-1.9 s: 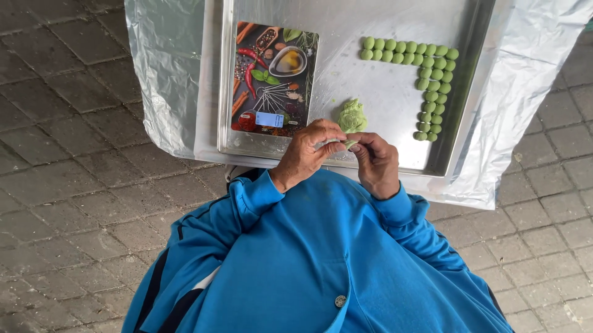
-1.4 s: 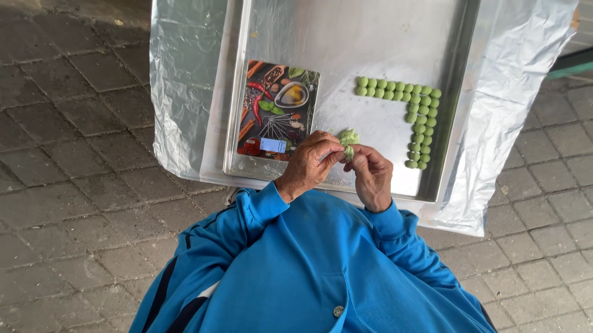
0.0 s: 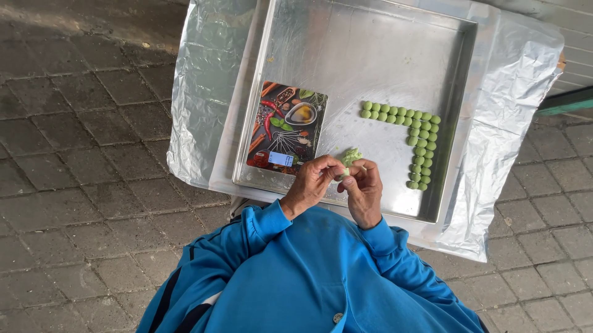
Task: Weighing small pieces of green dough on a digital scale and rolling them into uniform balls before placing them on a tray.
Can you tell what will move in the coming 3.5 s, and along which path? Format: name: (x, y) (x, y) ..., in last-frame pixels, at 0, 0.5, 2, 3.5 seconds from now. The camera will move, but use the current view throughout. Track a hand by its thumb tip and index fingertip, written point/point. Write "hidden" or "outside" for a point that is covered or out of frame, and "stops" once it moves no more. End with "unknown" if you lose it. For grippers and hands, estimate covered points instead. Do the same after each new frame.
small green dough ball: (344, 173) (350, 185) (349, 156) (348, 159)
left hand: (342, 166)/(344, 171) (350, 185)/(356, 178) (350, 153)/(355, 152) (347, 159)/(344, 166)
right hand: (346, 178)/(350, 167) (359, 178)/(356, 179) (355, 157)/(342, 165) (358, 157)/(346, 154)

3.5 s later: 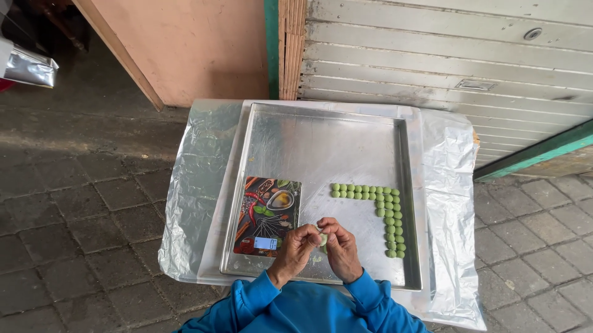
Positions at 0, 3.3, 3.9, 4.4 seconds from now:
left hand: (320, 239)/(320, 246) (317, 247)/(337, 199) unknown
right hand: (330, 236)/(321, 234) (330, 257)/(348, 212) (309, 249)/(322, 205) (303, 254)/(319, 201)

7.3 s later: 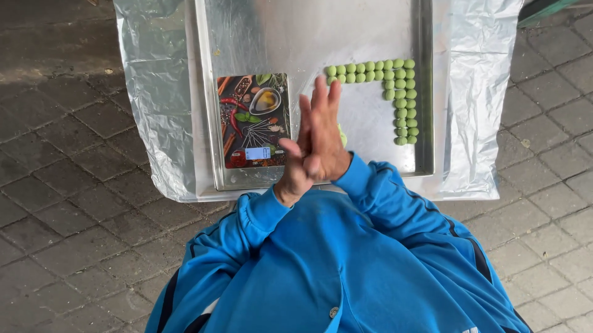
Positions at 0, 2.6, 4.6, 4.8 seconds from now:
left hand: (279, 134)/(309, 99) (307, 161)/(314, 110) (331, 127)/(330, 108) (291, 113)/(345, 104)
right hand: (309, 172)/(307, 118) (318, 164)/(318, 108) (324, 168)/(328, 108) (328, 168)/(331, 106)

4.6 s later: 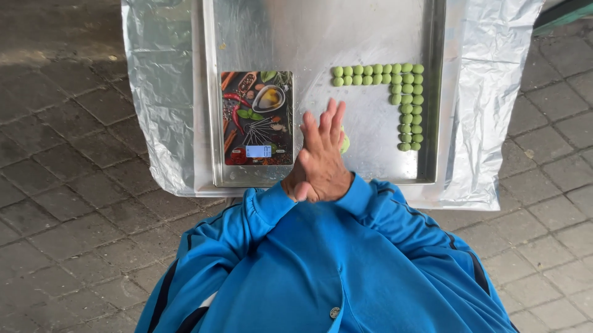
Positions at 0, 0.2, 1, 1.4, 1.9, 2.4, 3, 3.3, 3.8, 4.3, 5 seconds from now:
small green dough ball: hidden (314, 158) (346, 139) (398, 98) (386, 91) (381, 93) (381, 93) (381, 93) (381, 93) (381, 93) (386, 91)
small green dough piece: hidden hidden hidden hidden hidden hidden hidden hidden (350, 167) (324, 163) (311, 155)
left hand: (328, 129)/(328, 111) (289, 113)/(345, 106) (275, 123)/(318, 99) (264, 132)/(300, 107) (262, 135)/(295, 109) (338, 193)/(348, 181) (335, 165)/(342, 142) (334, 161)/(340, 139) (334, 161)/(340, 145) (329, 162)/(330, 152) (315, 159)/(313, 151)
right hand: (319, 172)/(326, 111) (323, 172)/(329, 108) (346, 141)/(350, 130) (391, 96)/(396, 93) (397, 97)/(393, 93) (368, 127)/(366, 123) (344, 147)/(344, 140) (346, 150)/(347, 144) (351, 167)/(350, 155) (370, 126)/(375, 126) (388, 95)/(394, 93)

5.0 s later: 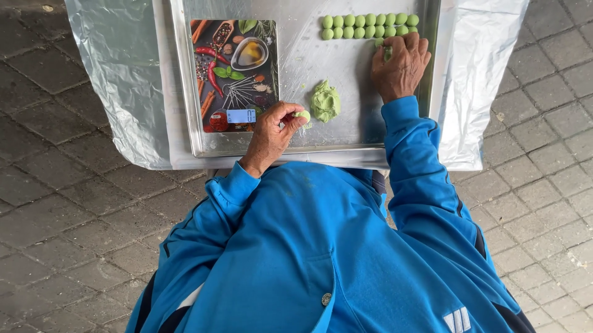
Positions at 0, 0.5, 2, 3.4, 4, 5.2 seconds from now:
small green dough piece: (302, 116) (310, 119) (245, 75) (294, 112) (319, 111) (306, 108)
left hand: (305, 120)/(303, 112) (309, 120)/(311, 114) (170, 70)/(176, 44) (301, 108)/(299, 105) (320, 113)/(321, 100) (301, 106)/(308, 108)
right hand: (381, 49)/(387, 47) (332, 116)/(334, 104) (348, 95)/(347, 91) (305, 122)/(303, 111) (324, 105)/(319, 102) (310, 107)/(307, 100)

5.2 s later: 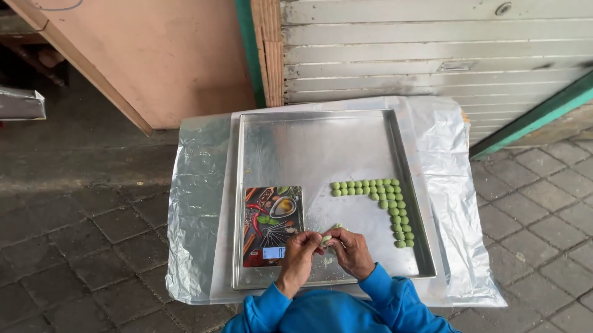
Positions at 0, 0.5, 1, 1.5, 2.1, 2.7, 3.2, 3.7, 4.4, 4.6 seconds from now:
small green dough piece: (325, 240) (319, 238) (325, 243) (336, 245) (325, 246) (326, 241) (331, 247) (336, 237) (332, 239) (328, 239)
left hand: (321, 239)/(327, 243) (316, 243)/(324, 244) (326, 249)/(323, 241) (331, 250)/(331, 248) (318, 244)/(325, 253) (321, 249)/(318, 254) (333, 253)/(332, 241) (330, 238)/(328, 246) (324, 242)/(331, 247) (321, 242)/(325, 246)
right hand: (328, 240)/(326, 236) (326, 238)/(319, 236) (328, 246)/(321, 244) (339, 249)/(334, 251) (325, 250)/(319, 244) (329, 243)/(323, 240) (335, 239)/(330, 255) (338, 240)/(331, 238) (332, 245)/(328, 236) (328, 243)/(323, 244)

